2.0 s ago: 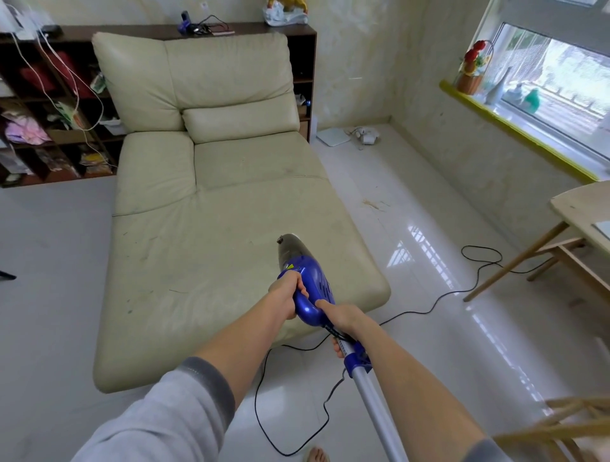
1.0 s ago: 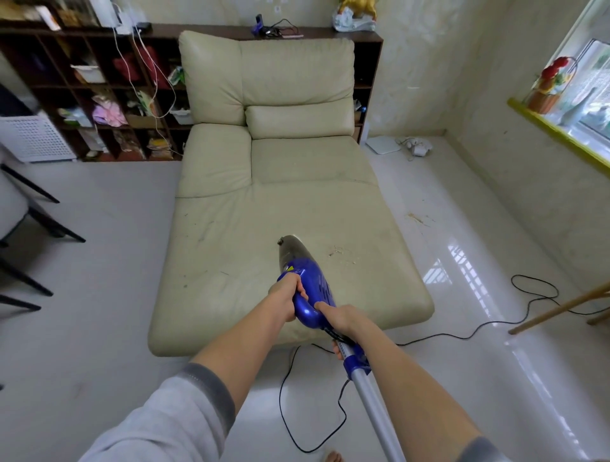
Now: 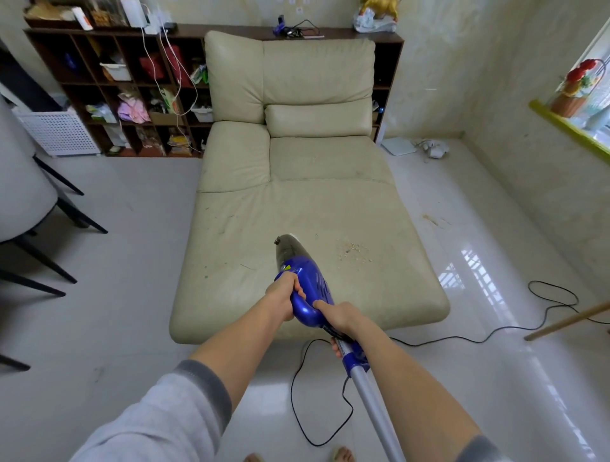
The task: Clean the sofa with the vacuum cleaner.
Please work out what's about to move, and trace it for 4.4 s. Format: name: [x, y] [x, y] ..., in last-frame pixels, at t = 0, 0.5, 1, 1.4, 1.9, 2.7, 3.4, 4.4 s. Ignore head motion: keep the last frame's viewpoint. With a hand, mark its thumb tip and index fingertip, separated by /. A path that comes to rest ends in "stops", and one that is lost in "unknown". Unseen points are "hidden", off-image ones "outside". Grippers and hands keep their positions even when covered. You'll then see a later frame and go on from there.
blue corded stick vacuum cleaner: [311, 291] [330, 288] [278, 285] [229, 295] [213, 304] [272, 307] [265, 312] [420, 304]
left hand: [299, 292]/[297, 287] [317, 291]/[318, 285] [265, 289]/[263, 283] [218, 301]/[215, 296] [200, 310]/[201, 304] [258, 312]/[256, 307] [250, 316]/[248, 311] [409, 300]/[411, 297]
right hand: [316, 306]/[329, 324] [335, 304]/[347, 325] [282, 300]/[297, 318] [234, 310]/[250, 328] [219, 318]/[235, 338] [286, 307]/[291, 336] [284, 319]/[273, 332] [431, 317]/[422, 330]

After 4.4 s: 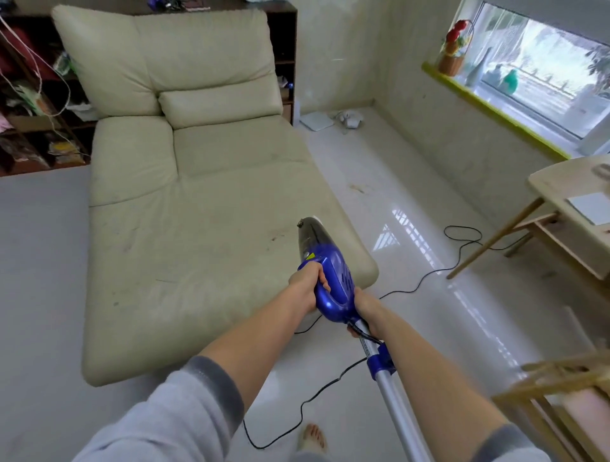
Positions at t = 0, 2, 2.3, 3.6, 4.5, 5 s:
blue corded stick vacuum cleaner: [335, 282] [296, 289] [282, 291] [188, 318] [88, 364] [85, 376]
left hand: [322, 282]/[321, 279] [276, 265]/[283, 279] [261, 266]/[269, 279] [156, 301]/[168, 313] [47, 353]/[60, 362] [42, 367]/[55, 376]
right hand: [349, 291]/[343, 305] [313, 294]/[310, 304] [302, 297]/[294, 310] [215, 331]/[208, 340] [127, 361]/[119, 380] [130, 363]/[118, 376]

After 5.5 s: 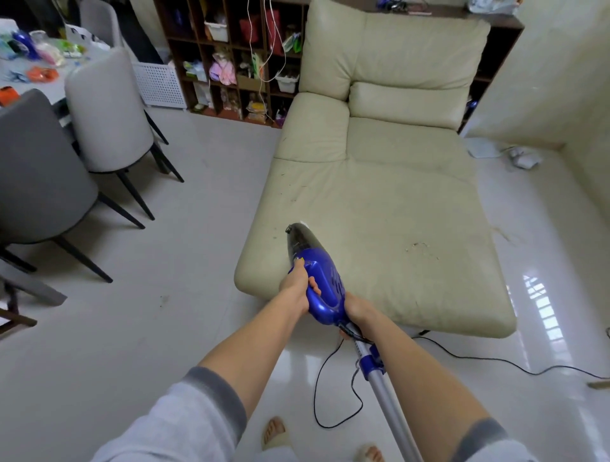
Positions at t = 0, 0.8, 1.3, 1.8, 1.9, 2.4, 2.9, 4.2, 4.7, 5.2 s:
blue corded stick vacuum cleaner: [324, 286] [441, 315] [371, 274] [286, 237] [280, 234] [293, 226] [391, 249] [541, 334] [482, 319] [441, 302]
left hand: [307, 259]/[315, 271] [429, 283]/[436, 297] [355, 249]/[361, 260] [270, 218]/[277, 226] [264, 215]/[272, 223] [277, 206]/[286, 216] [381, 220]/[386, 233] [540, 300]/[544, 318] [480, 287]/[483, 302] [435, 271]/[440, 288]
right hand: [342, 294]/[338, 305] [457, 341]/[445, 347] [390, 294]/[381, 297] [307, 242]/[301, 254] [300, 240]/[295, 251] [312, 232]/[306, 249] [409, 262]/[397, 278] [546, 357]/[532, 363] [497, 341]/[477, 347] [457, 323]/[442, 333]

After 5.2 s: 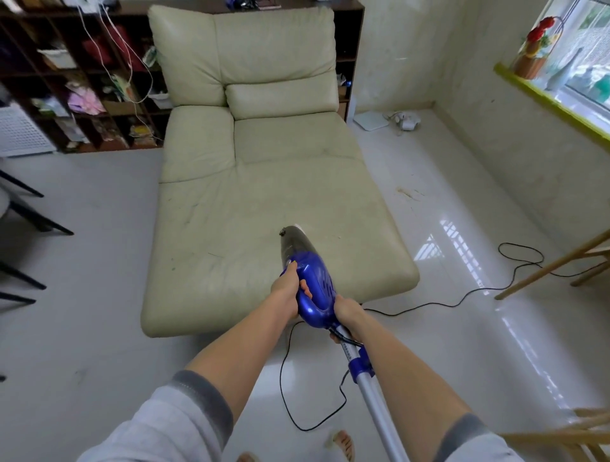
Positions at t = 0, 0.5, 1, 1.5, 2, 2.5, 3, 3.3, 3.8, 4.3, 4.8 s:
blue corded stick vacuum cleaner: [315, 288] [323, 284] [346, 285] [303, 289] [362, 280] [430, 280] [403, 274] [371, 276] [299, 286] [223, 300] [166, 321]
left hand: [300, 261]/[308, 276] [307, 261]/[313, 273] [330, 260]/[336, 272] [284, 266]/[290, 279] [348, 254]/[354, 265] [419, 253]/[422, 265] [394, 246]/[397, 261] [360, 249]/[364, 264] [284, 259]/[293, 274] [202, 279]/[205, 293] [142, 304]/[146, 318]
right hand: [336, 301]/[328, 315] [344, 289]/[339, 309] [365, 295]/[356, 309] [323, 295]/[318, 307] [381, 290]/[372, 306] [441, 302]/[433, 310] [416, 289]/[405, 300] [391, 289]/[379, 302] [318, 301]/[310, 311] [249, 314]/[241, 324] [193, 323]/[185, 335]

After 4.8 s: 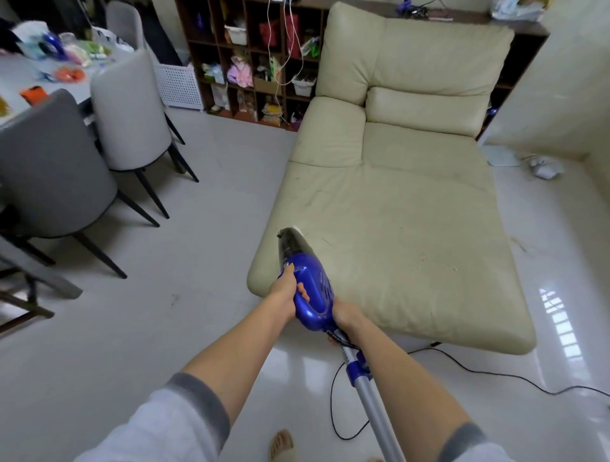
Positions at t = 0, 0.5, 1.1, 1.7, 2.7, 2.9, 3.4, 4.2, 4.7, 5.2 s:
blue corded stick vacuum cleaner: [313, 291] [355, 304] [441, 332] [493, 345] [561, 371] [584, 379] outside [559, 381] [505, 371] [457, 354]
left hand: [298, 267]/[302, 281] [339, 277]/[347, 291] [427, 301]/[437, 319] [481, 313]/[492, 332] [550, 334]/[559, 355] [575, 342]/[585, 364] outside [562, 351]/[566, 369] [503, 341]/[506, 360] [453, 324]/[456, 344]
right hand: [333, 301]/[323, 309] [373, 309]/[368, 323] [463, 346]/[447, 360] [516, 363]/[498, 379] [579, 391]/[560, 405] [599, 402]/[581, 416] outside [566, 411]/[549, 415] [517, 398]/[500, 406] [475, 375]/[456, 386]

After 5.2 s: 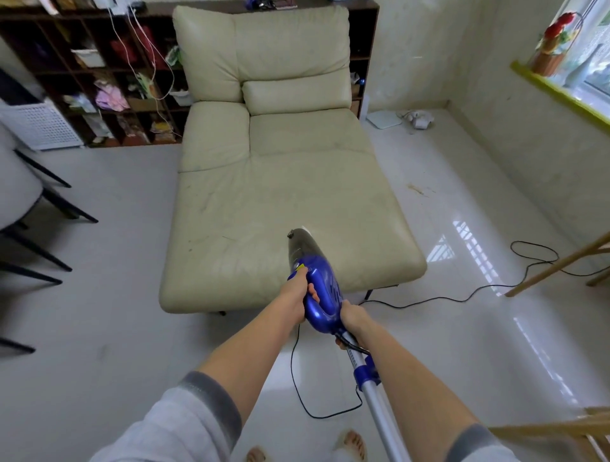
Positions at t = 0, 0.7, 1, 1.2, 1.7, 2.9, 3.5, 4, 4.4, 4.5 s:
blue corded stick vacuum cleaner: [323, 292] [341, 299] [313, 300] [317, 301] [353, 294] [425, 253] [343, 283] [263, 298] [197, 318] [184, 325]
left hand: [312, 269]/[313, 284] [328, 275]/[330, 290] [299, 277]/[301, 294] [301, 276]/[302, 296] [340, 268]/[341, 285] [422, 232]/[423, 242] [332, 261]/[333, 273] [248, 280]/[247, 293] [179, 303]/[179, 317] [164, 311]/[165, 324]
right hand: [345, 304]/[334, 319] [360, 308]/[351, 325] [336, 308]/[330, 324] [340, 308]/[334, 325] [372, 303]/[362, 322] [435, 272]/[428, 280] [359, 298]/[354, 306] [288, 304]/[280, 319] [226, 317]/[225, 336] [211, 328]/[211, 342]

